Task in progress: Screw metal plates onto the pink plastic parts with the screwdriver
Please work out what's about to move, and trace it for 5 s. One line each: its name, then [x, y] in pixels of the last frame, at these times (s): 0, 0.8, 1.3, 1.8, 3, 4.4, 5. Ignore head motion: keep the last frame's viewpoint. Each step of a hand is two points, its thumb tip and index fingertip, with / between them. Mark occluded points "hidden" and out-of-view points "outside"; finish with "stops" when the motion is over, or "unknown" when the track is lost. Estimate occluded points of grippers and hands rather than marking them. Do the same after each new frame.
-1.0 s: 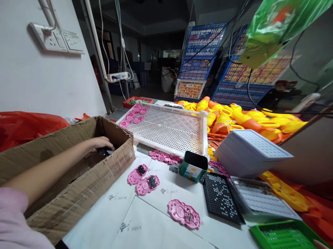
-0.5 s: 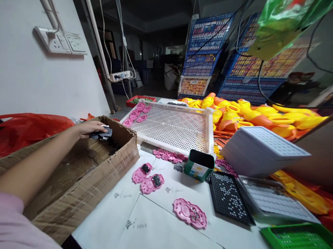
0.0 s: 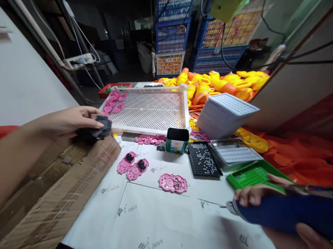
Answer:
bunch of dark metal plates: [98, 129] [160, 150] [162, 150] hidden [164, 151] stops
left hand: [103, 126]/[106, 119] [167, 144]/[166, 144] [163, 146]/[162, 138] unknown

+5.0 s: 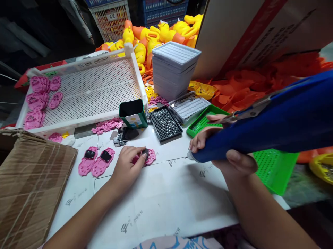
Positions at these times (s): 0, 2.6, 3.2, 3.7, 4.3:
blue electric screwdriver: [271, 124] [212, 141] [221, 81] [207, 90] [203, 93]
pink plastic shell: [146, 157] [151, 157] [164, 157] stops
gray metal plate: [145, 153] [147, 156] [160, 155] stops
left hand: [144, 154]/[146, 150] [146, 159]/[148, 159] [158, 160]/[161, 161] [159, 158]/[163, 161] [160, 158]/[164, 160]
right hand: [227, 153]/[210, 121] [228, 155]/[215, 118] [196, 101]/[191, 98] [191, 103]/[187, 93] [193, 105]/[187, 91]

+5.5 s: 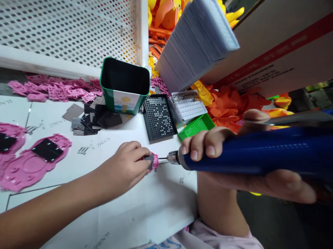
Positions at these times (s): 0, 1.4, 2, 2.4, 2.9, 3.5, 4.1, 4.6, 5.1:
blue electric screwdriver: [263, 152] [273, 133] [267, 114] [262, 113] [243, 143] [216, 147] [203, 169] [249, 124] [248, 120]
pink plastic shell: [153, 162] [150, 166] [143, 177] [145, 177] [145, 174] stops
left hand: [150, 167]/[151, 168] [146, 172]/[150, 171] [146, 167]/[148, 161] [146, 168]/[149, 161] [147, 164]/[145, 158] [144, 164]/[142, 159] [141, 161]/[141, 161] [147, 165]/[143, 158] [146, 165]/[142, 158]

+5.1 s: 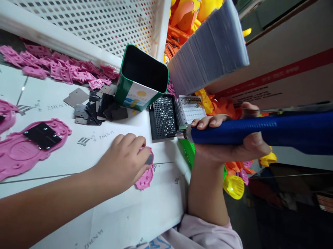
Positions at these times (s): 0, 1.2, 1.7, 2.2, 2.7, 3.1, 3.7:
blue electric screwdriver: [265, 131] [239, 158] [234, 178] [271, 141] [264, 129] [269, 130] [248, 176]
left hand: [146, 163]/[144, 156] [145, 157]/[142, 154] [144, 156]/[140, 155] [148, 165]/[145, 154] [149, 181]/[147, 153] [144, 189]/[148, 154] [145, 186]/[151, 151]
right hand: [257, 133]/[241, 118] [259, 182]/[231, 127] [258, 225]/[229, 151] [311, 146]/[280, 108] [249, 131]/[243, 107] [257, 131]/[251, 99] [291, 213]/[255, 146]

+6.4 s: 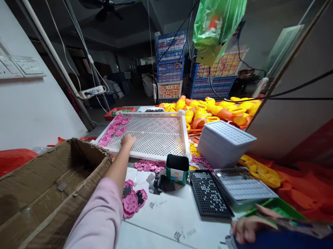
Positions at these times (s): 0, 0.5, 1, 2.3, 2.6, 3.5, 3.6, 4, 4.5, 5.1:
blue electric screwdriver: hidden hidden hidden outside outside outside outside outside [332, 242] [290, 232]
pink plastic shell: [121, 130] [125, 132] [143, 133] [197, 236] [197, 236] [205, 238] stops
left hand: [136, 135]/[132, 134] [131, 134]/[127, 133] [143, 137]/[140, 134] [175, 198]/[175, 190] [171, 189]/[171, 191] [202, 243]/outside [201, 247]/outside [199, 241]/[204, 240] [200, 242]/[206, 240] [200, 241]/[205, 236]

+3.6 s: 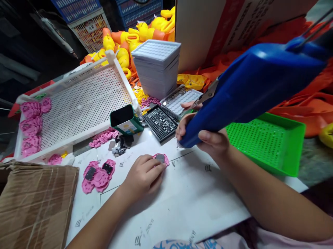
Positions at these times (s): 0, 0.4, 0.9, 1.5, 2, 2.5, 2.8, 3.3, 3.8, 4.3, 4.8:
blue electric screwdriver: [247, 89] [237, 92] [217, 108] [195, 122] [190, 125] [193, 90] [188, 85] [179, 88] [175, 105] [154, 133] [148, 142]
left hand: [160, 171]/[167, 168] [159, 168]/[162, 165] [160, 167]/[163, 164] [160, 167]/[162, 161] [160, 167]/[162, 163] [159, 166]/[162, 165] [158, 165]/[162, 164] [158, 165]/[162, 165] stops
right hand: [196, 135]/[185, 132] [197, 134]/[188, 128] [195, 136]/[184, 108] [195, 139]/[180, 110] [201, 135]/[181, 111] [181, 93]/[177, 86] [175, 100]/[172, 87] [167, 105]/[166, 92] [175, 98]/[172, 88] [155, 137]/[150, 119] [150, 153]/[145, 127]

